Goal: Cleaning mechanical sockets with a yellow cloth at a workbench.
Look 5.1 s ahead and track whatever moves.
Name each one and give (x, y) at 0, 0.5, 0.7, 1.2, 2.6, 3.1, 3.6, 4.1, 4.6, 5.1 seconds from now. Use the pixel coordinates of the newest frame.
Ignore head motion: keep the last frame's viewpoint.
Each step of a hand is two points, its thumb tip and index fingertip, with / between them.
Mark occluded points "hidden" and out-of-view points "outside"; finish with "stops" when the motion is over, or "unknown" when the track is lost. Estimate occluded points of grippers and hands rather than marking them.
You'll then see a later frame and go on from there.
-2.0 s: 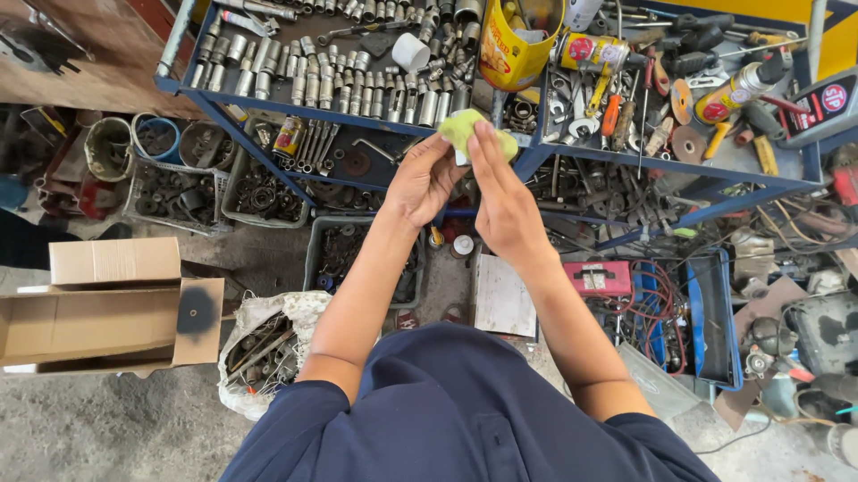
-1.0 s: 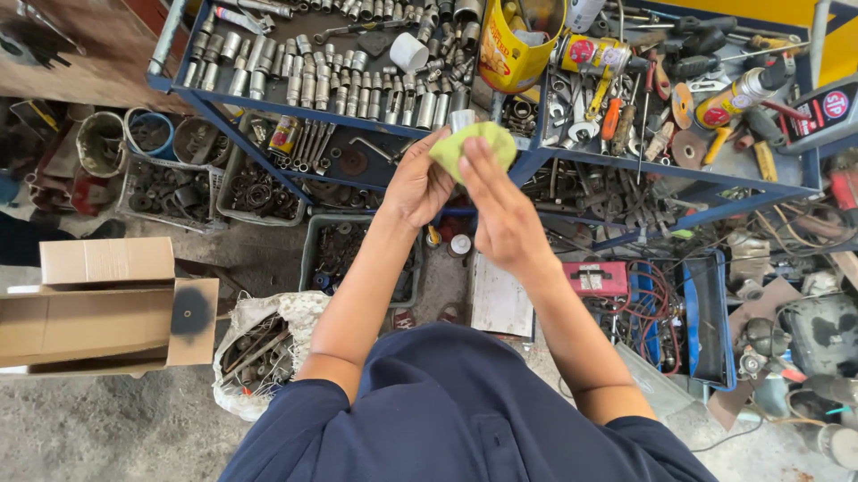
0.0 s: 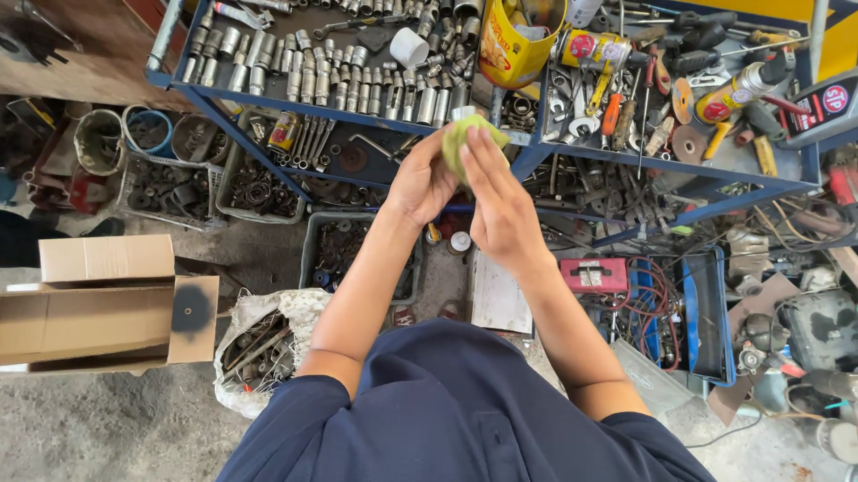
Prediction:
yellow cloth: (464, 139) (467, 146) (456, 141) (457, 138) (452, 144) (459, 139) (459, 140) (465, 193) (450, 226) (444, 220)
chrome socket: (463, 118) (461, 120) hidden hidden hidden (451, 120) (453, 118) (409, 123) (284, 83) (283, 86)
left hand: (445, 126)/(468, 121) (437, 124)/(456, 105) (433, 121)/(459, 105) (438, 124)/(461, 109) (433, 126)/(465, 121) (435, 120)/(469, 111) (437, 118)/(469, 110) (394, 106)/(422, 115) (295, 86)/(298, 98) (282, 97)/(270, 96)
right hand: (484, 187)/(464, 142) (474, 196)/(458, 148) (476, 180)/(462, 128) (473, 180)/(461, 126) (465, 189)/(451, 138) (471, 181)/(461, 132) (476, 177)/(465, 125) (487, 199)/(469, 165) (468, 218)/(448, 196) (460, 216)/(440, 195)

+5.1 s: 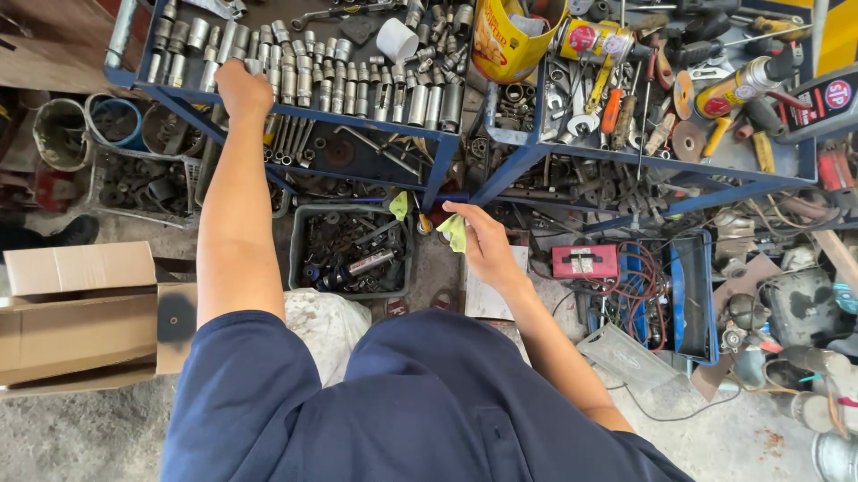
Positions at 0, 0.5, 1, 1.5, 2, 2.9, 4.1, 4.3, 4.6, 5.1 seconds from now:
yellow cloth: (453, 232) (453, 230) (451, 229) (456, 226) (473, 204) (449, 201) (450, 189) (453, 192) (454, 185) (441, 203)
large chrome socket: hidden hidden hidden (224, 56) (396, 199) hidden hidden (470, 290) hidden hidden
left hand: (262, 80)/(249, 78) (258, 94)/(248, 86) (242, 96)/(229, 87) (237, 76)/(226, 79) (386, 180)/(398, 171) (427, 189)/(451, 184) (422, 170)/(453, 168) (432, 177)/(466, 167) (428, 173)/(458, 166) (417, 170)/(446, 166)
right hand: (470, 226)/(449, 205) (469, 224)/(448, 205) (466, 225)/(445, 202) (471, 216)/(455, 197) (501, 194)/(483, 182) (452, 244)/(442, 214) (444, 261)/(444, 203) (450, 248)/(453, 189) (444, 247)/(448, 188) (434, 254)/(443, 190)

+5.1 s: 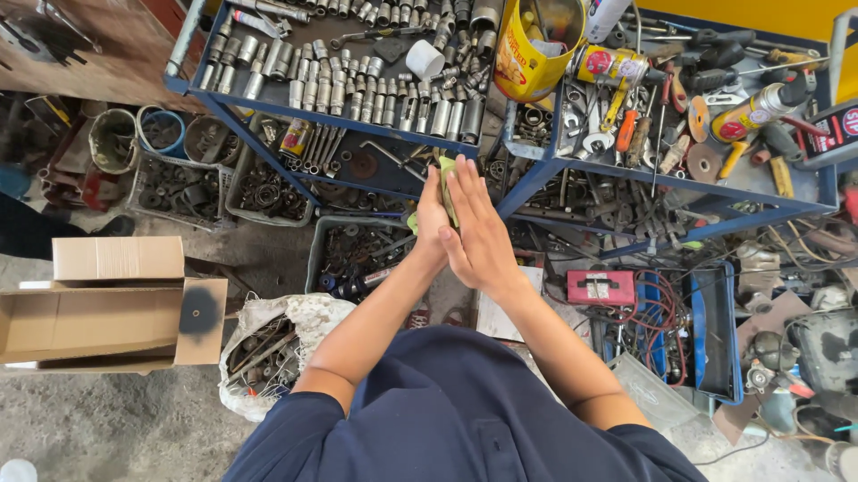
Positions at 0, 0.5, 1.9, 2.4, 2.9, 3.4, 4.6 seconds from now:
yellow cloth: (448, 185) (447, 185) (449, 183) (456, 179) (474, 177) (466, 177) (468, 185)
left hand: (430, 167)/(457, 165) (426, 163)/(457, 159) (434, 164)/(455, 163) (433, 163)/(472, 158) (464, 181)/(477, 174) (454, 181)/(465, 173) (466, 191)/(475, 177)
right hand: (439, 230)/(450, 174) (436, 232)/(452, 171) (437, 240)/(453, 176) (454, 203)/(468, 154) (470, 201)/(485, 163) (472, 212)/(474, 178) (482, 204)/(484, 163)

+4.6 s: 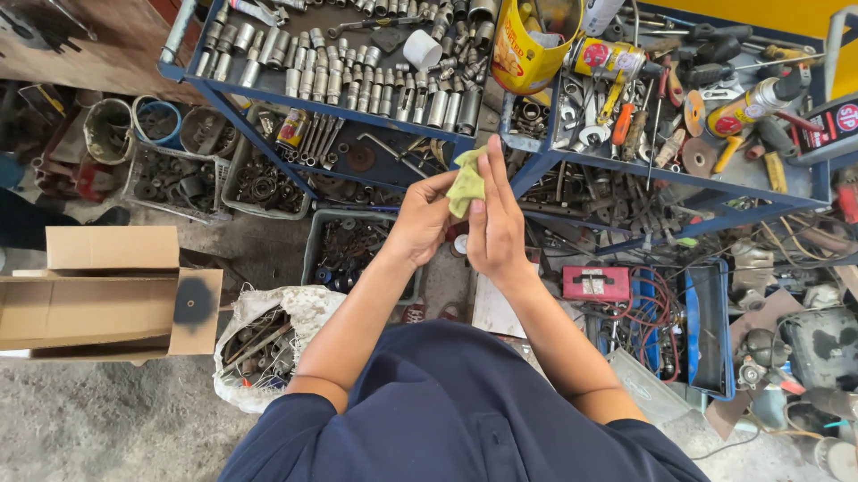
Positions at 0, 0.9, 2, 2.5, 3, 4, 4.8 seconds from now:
yellow cloth: (466, 181) (464, 181) (466, 169) (458, 168) (453, 170) (461, 177) (461, 181)
left hand: (463, 186)/(473, 172) (461, 179)/(473, 169) (457, 169)/(483, 163) (447, 167)/(479, 155) (451, 161)/(491, 146) (456, 173)/(475, 163) (451, 175)/(474, 155)
right hand: (480, 200)/(483, 158) (483, 197)/(482, 155) (467, 214)/(470, 173) (458, 211)/(464, 165) (461, 204)/(465, 159) (472, 213)/(472, 174) (464, 216)/(476, 171)

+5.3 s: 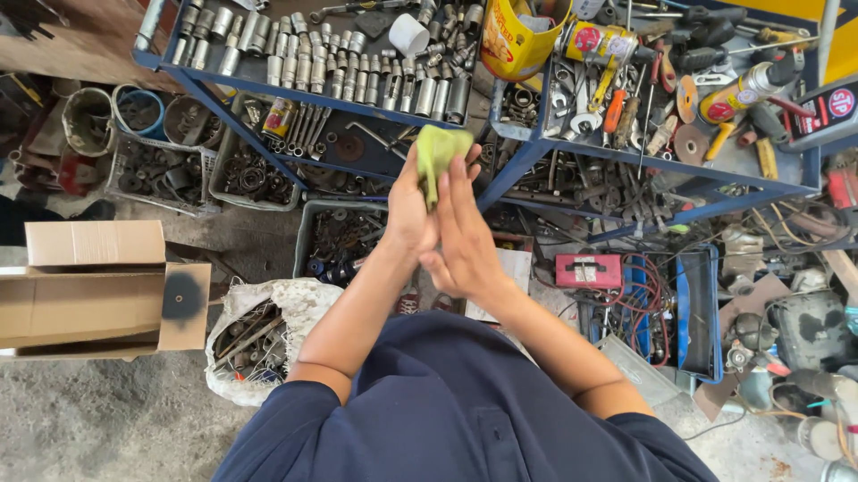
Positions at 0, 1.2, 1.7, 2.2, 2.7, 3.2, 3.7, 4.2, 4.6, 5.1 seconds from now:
yellow cloth: (440, 155) (439, 169) (453, 160) (453, 163) (461, 172) (458, 163) (470, 175) (489, 192) (486, 189) (492, 185)
large chrome socket: hidden hidden hidden hidden (436, 153) (431, 160) (460, 158) (474, 170) (460, 165) (475, 160)
left hand: (419, 147)/(446, 132) (425, 153)/(460, 146) (436, 153)/(462, 141) (431, 144)/(478, 140) (425, 144)/(455, 143) (411, 134)/(459, 116) (440, 150)/(471, 139) (484, 179)/(471, 155) (465, 153)/(451, 164) (468, 158)/(472, 160)
right hand: (424, 245)/(451, 169) (423, 246)/(454, 174) (434, 226)/(469, 154) (431, 243)/(461, 170) (450, 217)/(474, 173) (426, 230)/(444, 171) (468, 193)/(481, 162) (507, 172)/(497, 159) (480, 186)/(486, 161) (491, 183)/(500, 157)

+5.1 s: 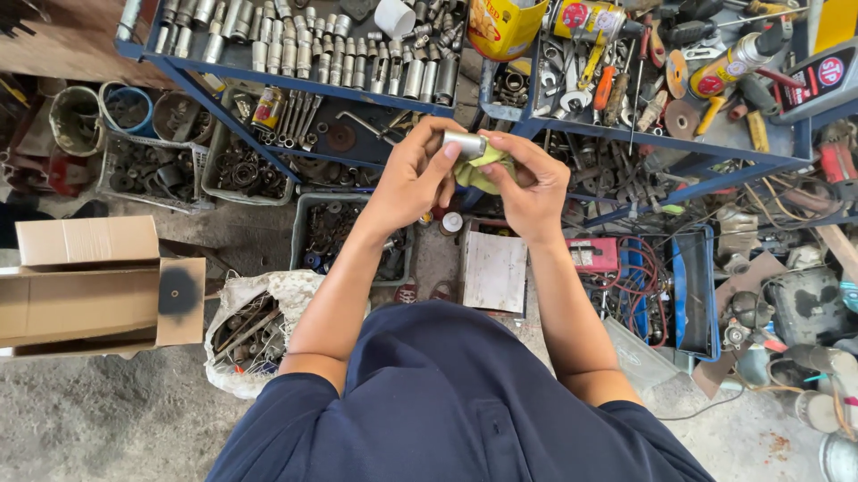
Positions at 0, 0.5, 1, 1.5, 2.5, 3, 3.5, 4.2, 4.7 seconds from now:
yellow cloth: (483, 170) (487, 170) (486, 173) (480, 171) (439, 146) (437, 153) (435, 157) (431, 162) (444, 145)
large chrome socket: (464, 145) (465, 146) (461, 150) (458, 154) (426, 147) (421, 146) (413, 148) (421, 154) (427, 144)
left hand: (457, 142)/(461, 144) (465, 153)/(462, 139) (468, 147)/(458, 148) (447, 130)/(448, 160) (406, 124)/(443, 127) (386, 123)/(435, 127) (376, 125)/(423, 135) (390, 134)/(427, 140) (411, 126)/(450, 117)
right hand: (482, 168)/(490, 141) (489, 165)/(493, 140) (486, 166)/(490, 143) (482, 173)/(483, 151) (425, 202)/(436, 148) (416, 223)/(423, 166) (418, 222)/(421, 168) (433, 204)/(439, 148) (424, 218)/(430, 161)

